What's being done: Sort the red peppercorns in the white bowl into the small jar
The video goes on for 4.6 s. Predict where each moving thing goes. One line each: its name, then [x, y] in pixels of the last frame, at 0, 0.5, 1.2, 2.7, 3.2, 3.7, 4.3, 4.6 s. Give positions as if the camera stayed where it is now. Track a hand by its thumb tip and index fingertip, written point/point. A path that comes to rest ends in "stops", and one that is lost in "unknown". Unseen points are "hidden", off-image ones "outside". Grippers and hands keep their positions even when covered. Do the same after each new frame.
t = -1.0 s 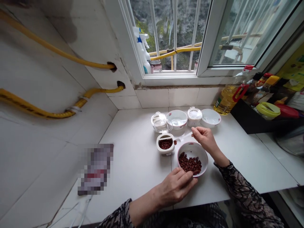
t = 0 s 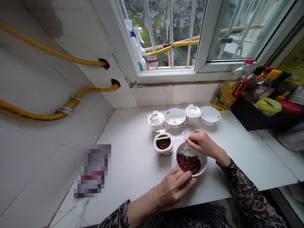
small white plastic spoon: [188, 145] [187, 144] [175, 138] [188, 145] [180, 135] [188, 137] [187, 143] [187, 143]
left hand: [190, 184]/[196, 180] [191, 184]/[196, 180] [192, 183]/[196, 179] [191, 183]/[196, 179] [192, 183]/[196, 179] [191, 183]/[196, 179] [190, 183]/[195, 180] [172, 174]/[184, 172]
right hand: [186, 139]/[194, 147] [189, 133]/[196, 142] [180, 134]/[182, 141] [189, 133]/[196, 142] [187, 127]/[188, 137] [194, 129]/[199, 139] [187, 135]/[195, 143] [187, 134]/[193, 143]

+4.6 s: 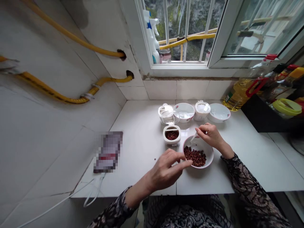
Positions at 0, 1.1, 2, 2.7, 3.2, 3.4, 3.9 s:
left hand: [179, 163]/[191, 162] [163, 161]/[164, 165] [171, 143]/[173, 143] [179, 164]/[178, 169] [188, 165]/[193, 162] [191, 172]/[196, 168] [187, 168]/[192, 167]
right hand: [195, 128]/[201, 138] [196, 129]/[202, 137] [197, 129]/[202, 137] [196, 129]/[203, 137] [199, 128]/[205, 137] [197, 131]/[203, 139] [198, 130]/[207, 138]

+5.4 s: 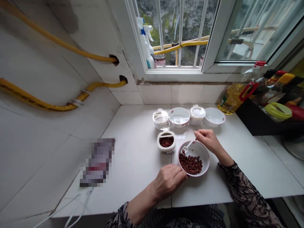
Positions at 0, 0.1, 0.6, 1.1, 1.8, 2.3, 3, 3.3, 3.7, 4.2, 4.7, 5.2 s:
small white plastic spoon: [190, 143] [190, 141] [174, 141] [191, 144] [191, 144] [183, 133] [195, 143] [193, 148] [192, 148] [193, 144] [180, 135] [194, 141]
right hand: [193, 131]/[199, 141] [193, 129]/[199, 140] [180, 137]/[180, 142] [191, 136]/[198, 145] [194, 133]/[199, 143] [192, 126]/[192, 136] [196, 135]/[204, 144] [193, 138]/[202, 147] [193, 138]/[203, 146] [194, 133]/[200, 143] [187, 131]/[188, 140] [197, 132]/[203, 143]

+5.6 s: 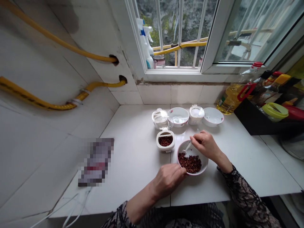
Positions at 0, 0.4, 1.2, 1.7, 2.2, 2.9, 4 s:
small white plastic spoon: [188, 146] [189, 145] [174, 138] [192, 142] [190, 145] [190, 142] [191, 146]
right hand: [191, 137]/[199, 147] [193, 134]/[200, 144] [179, 132]/[183, 140] [195, 135]/[200, 145] [194, 136]/[201, 146] [195, 131]/[200, 142] [193, 137]/[200, 146]

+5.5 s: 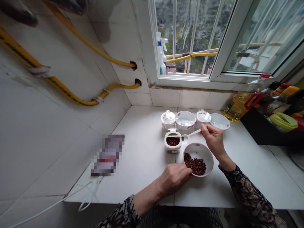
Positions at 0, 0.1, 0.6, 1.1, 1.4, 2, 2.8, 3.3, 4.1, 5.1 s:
small white plastic spoon: [193, 134] [187, 132] [196, 141] [195, 149] [197, 147] [197, 149] [187, 134] [197, 141] [196, 147] [183, 137]
right hand: [200, 125]/[202, 136] [196, 126]/[197, 136] [203, 133]/[208, 144] [198, 140]/[205, 150] [200, 139]/[207, 149] [201, 137]/[206, 148] [194, 128]/[195, 138] [204, 133]/[208, 144] [200, 137]/[204, 148] [188, 133]/[189, 140]

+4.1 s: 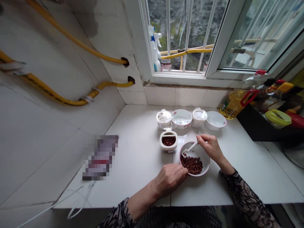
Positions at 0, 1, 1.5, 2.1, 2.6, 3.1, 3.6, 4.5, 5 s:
small white plastic spoon: [192, 146] [178, 136] [191, 146] [193, 146] [193, 143] [182, 129] [189, 137] [195, 147] [195, 146]
right hand: [196, 135]/[200, 146] [183, 132]/[185, 139] [193, 139]/[199, 148] [196, 135]/[201, 146] [197, 133]/[203, 143] [190, 121]/[192, 133] [195, 130]/[198, 140] [197, 136]/[205, 146] [197, 135]/[203, 145]

